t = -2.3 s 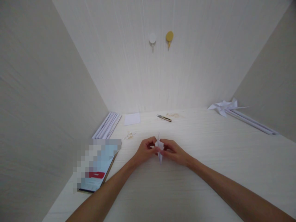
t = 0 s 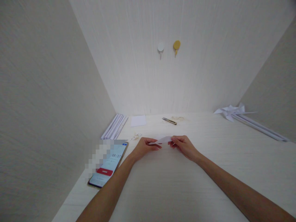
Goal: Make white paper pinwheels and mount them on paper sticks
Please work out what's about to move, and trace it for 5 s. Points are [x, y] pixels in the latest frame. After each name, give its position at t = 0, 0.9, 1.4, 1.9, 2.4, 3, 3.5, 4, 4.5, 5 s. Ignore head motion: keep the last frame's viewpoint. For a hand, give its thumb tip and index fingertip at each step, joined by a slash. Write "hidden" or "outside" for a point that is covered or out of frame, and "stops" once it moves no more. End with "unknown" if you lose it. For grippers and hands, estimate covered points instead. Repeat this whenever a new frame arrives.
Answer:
white square paper sheet: [163, 140] [163, 136] [163, 136] [168, 146] [168, 147] [169, 147] [169, 146] [168, 144] stops
left hand: [160, 149]/[161, 144] [158, 138]/[159, 137] [159, 140]/[156, 141] [164, 145]/[160, 146] [164, 144]/[160, 147] [164, 144]/[160, 148] [165, 144]/[160, 140] [162, 138]/[158, 138] [159, 136]/[159, 136] [159, 136]/[159, 137]
right hand: [170, 138]/[168, 144] [167, 141]/[167, 145] [169, 140]/[170, 146] [169, 140]/[170, 139] [169, 140]/[172, 140] [169, 140]/[173, 140] [171, 139]/[177, 139] stops

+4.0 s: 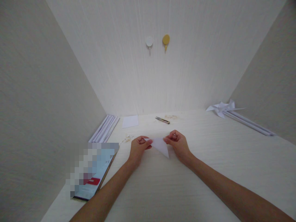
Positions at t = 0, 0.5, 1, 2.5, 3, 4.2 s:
white square paper sheet: [160, 146] [160, 145] [160, 145] [154, 148] [155, 145] [165, 143]
left hand: [153, 140]/[150, 140] [150, 138]/[151, 138] [150, 138]/[151, 138] [150, 138]/[152, 143] [152, 140]/[153, 146] [159, 143]/[156, 151]
right hand: [163, 140]/[170, 139] [164, 139]/[171, 138] [164, 139]/[170, 138] [159, 146]/[167, 143] [160, 145]/[167, 142] [167, 134]/[174, 140]

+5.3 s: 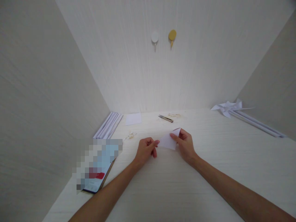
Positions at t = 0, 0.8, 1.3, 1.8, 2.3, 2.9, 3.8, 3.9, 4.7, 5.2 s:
white square paper sheet: [168, 141] [162, 145] [161, 142] [155, 146] [154, 139] [156, 139] [151, 135] [153, 139] [148, 131] [148, 131]
small metal thread snips: [166, 118] [166, 118] [166, 118] [166, 118] [166, 118] [166, 118] [165, 113] [166, 119] [167, 140] [163, 152]
left hand: [159, 141]/[156, 148] [151, 133]/[160, 143] [143, 130]/[156, 135] [145, 130]/[153, 140] [147, 132]/[147, 142] [156, 137]/[156, 144] [152, 135]/[152, 135] [153, 137]/[151, 132] [151, 136]/[152, 140] [152, 136]/[153, 136]
right hand: [170, 134]/[174, 136] [169, 133]/[171, 144] [169, 132]/[170, 143] [164, 141]/[169, 150] [164, 141]/[168, 150] [168, 132]/[170, 141] [167, 116]/[166, 118] [167, 120]/[165, 123] [167, 135]/[161, 141] [158, 144]/[161, 153]

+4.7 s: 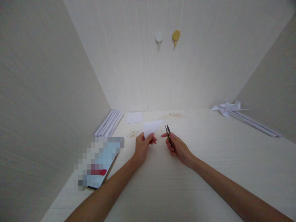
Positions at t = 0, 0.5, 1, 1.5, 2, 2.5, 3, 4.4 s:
small metal thread snips: [170, 137] [166, 148] [165, 146] stops
right hand: [169, 133]/[163, 138] [161, 142]/[163, 150] stops

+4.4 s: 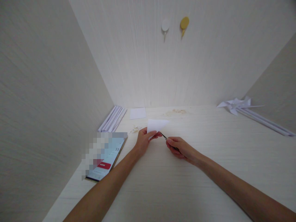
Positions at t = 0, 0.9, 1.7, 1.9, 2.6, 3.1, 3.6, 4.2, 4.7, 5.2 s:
white square paper sheet: [155, 125] [155, 125] [156, 126] [156, 126] [163, 131] stops
small metal thread snips: [170, 142] [169, 140] [167, 137] [167, 137] [184, 115] [168, 112] stops
left hand: [158, 131]/[159, 131] [158, 131]/[159, 132] [160, 132]/[160, 133] [160, 132]/[160, 133] [162, 135]/[161, 140] [160, 135]/[160, 139] [161, 136]/[161, 139] [161, 136]/[160, 139] [161, 136]/[160, 140] [164, 135]/[164, 139]
right hand: [165, 140]/[170, 147] [165, 138]/[168, 146] [167, 140]/[168, 144] [167, 139]/[168, 144] [181, 117]/[183, 117] [168, 113]/[168, 114] [168, 113]/[168, 115] [168, 113]/[167, 115] [168, 113]/[167, 115] [167, 111]/[165, 110]

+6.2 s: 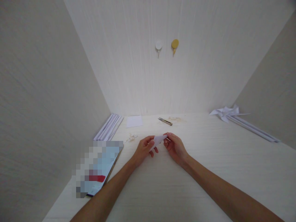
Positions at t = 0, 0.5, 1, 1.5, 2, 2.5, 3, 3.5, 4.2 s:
white square paper sheet: [158, 140] [158, 139] [155, 143] [155, 140] [156, 140] [155, 138] [145, 133] [147, 131] [155, 121]
small metal thread snips: [166, 121] [166, 121] [166, 121] [166, 121] [166, 121] [166, 121] [163, 120] [170, 118] [171, 143]
left hand: [156, 140]/[159, 139] [156, 141]/[157, 139] [154, 141]/[152, 137] [152, 139]/[148, 135] [145, 135]/[144, 133] [157, 141]/[157, 139] [147, 133]/[149, 141] [151, 135]/[151, 139] [157, 129]/[155, 131]
right hand: [167, 133]/[166, 136] [168, 136]/[166, 132] [162, 138]/[161, 137] [164, 137]/[167, 136] [167, 136]/[169, 137] [165, 136]/[168, 137] [163, 122]/[162, 122] [169, 119]/[169, 122] [171, 141]/[166, 140]

